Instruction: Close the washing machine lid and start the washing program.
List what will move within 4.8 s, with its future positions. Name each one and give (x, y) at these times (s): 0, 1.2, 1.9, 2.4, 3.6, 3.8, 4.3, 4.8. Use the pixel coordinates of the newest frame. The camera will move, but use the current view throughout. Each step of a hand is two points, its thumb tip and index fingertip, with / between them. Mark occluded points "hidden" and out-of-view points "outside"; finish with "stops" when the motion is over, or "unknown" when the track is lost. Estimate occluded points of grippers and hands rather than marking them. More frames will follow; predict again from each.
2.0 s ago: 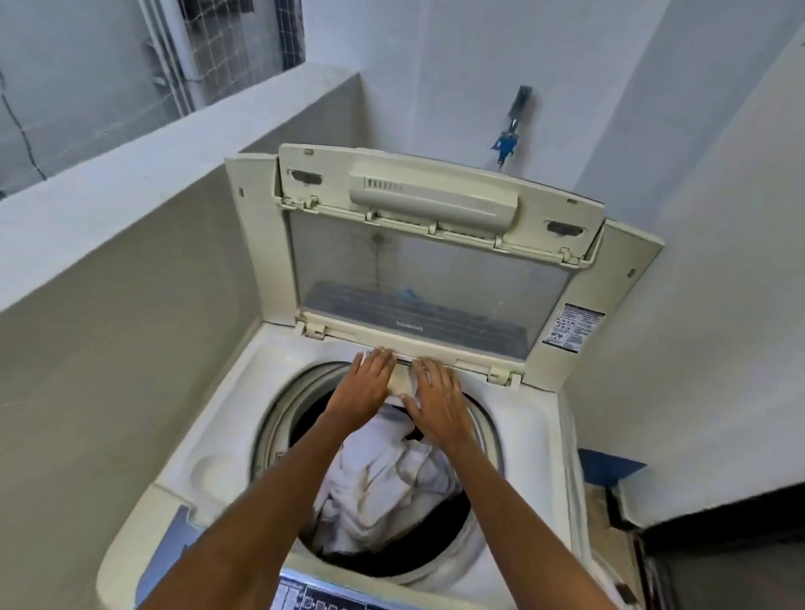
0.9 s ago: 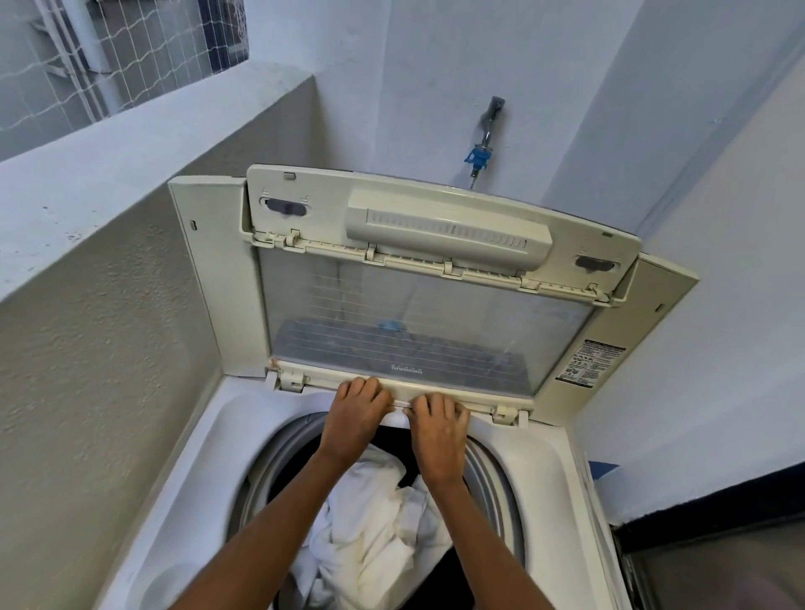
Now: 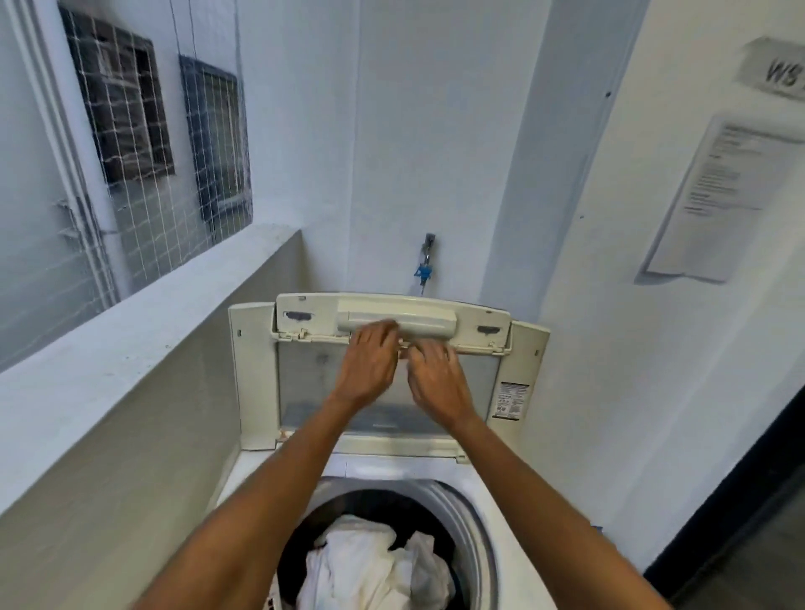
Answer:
washing machine lid with clear window: (387, 371) (380, 461) (371, 533) (373, 547) stops
left hand: (395, 349)/(399, 335) (393, 429)/(369, 438) outside outside outside outside outside outside
right hand: (414, 367)/(407, 353) (411, 487)/(442, 470) outside outside outside outside outside outside

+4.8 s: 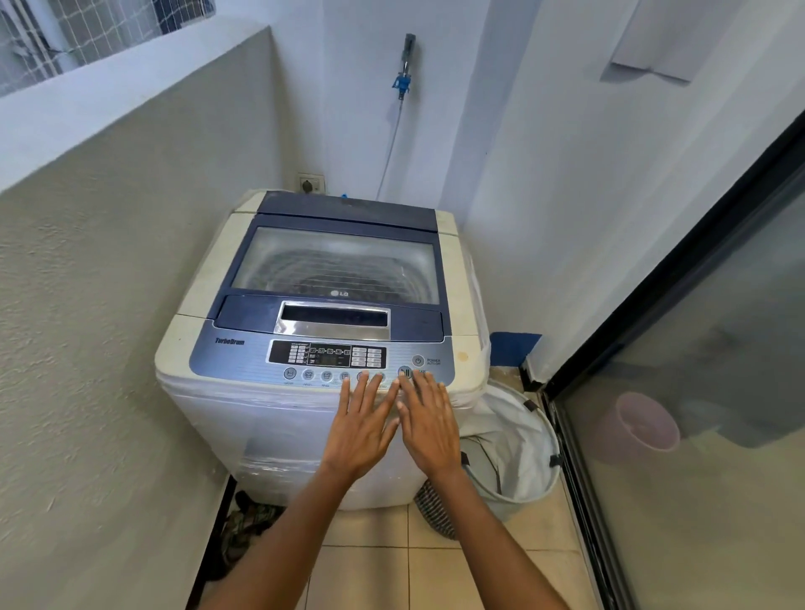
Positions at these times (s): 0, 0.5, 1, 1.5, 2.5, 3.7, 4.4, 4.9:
left hand: (395, 411)/(389, 380) (407, 407)/(398, 369) (404, 409)/(397, 371) (401, 408)/(395, 371) (401, 402)/(396, 381) (395, 403)/(396, 379) (300, 298)/(336, 323) (300, 291)/(338, 321)
right hand: (405, 397)/(405, 379) (420, 376)/(418, 371) (419, 378)/(418, 368) (422, 393)/(423, 363) (412, 396)/(408, 377) (406, 397)/(408, 376) (366, 310)/(342, 326) (365, 311)/(341, 324)

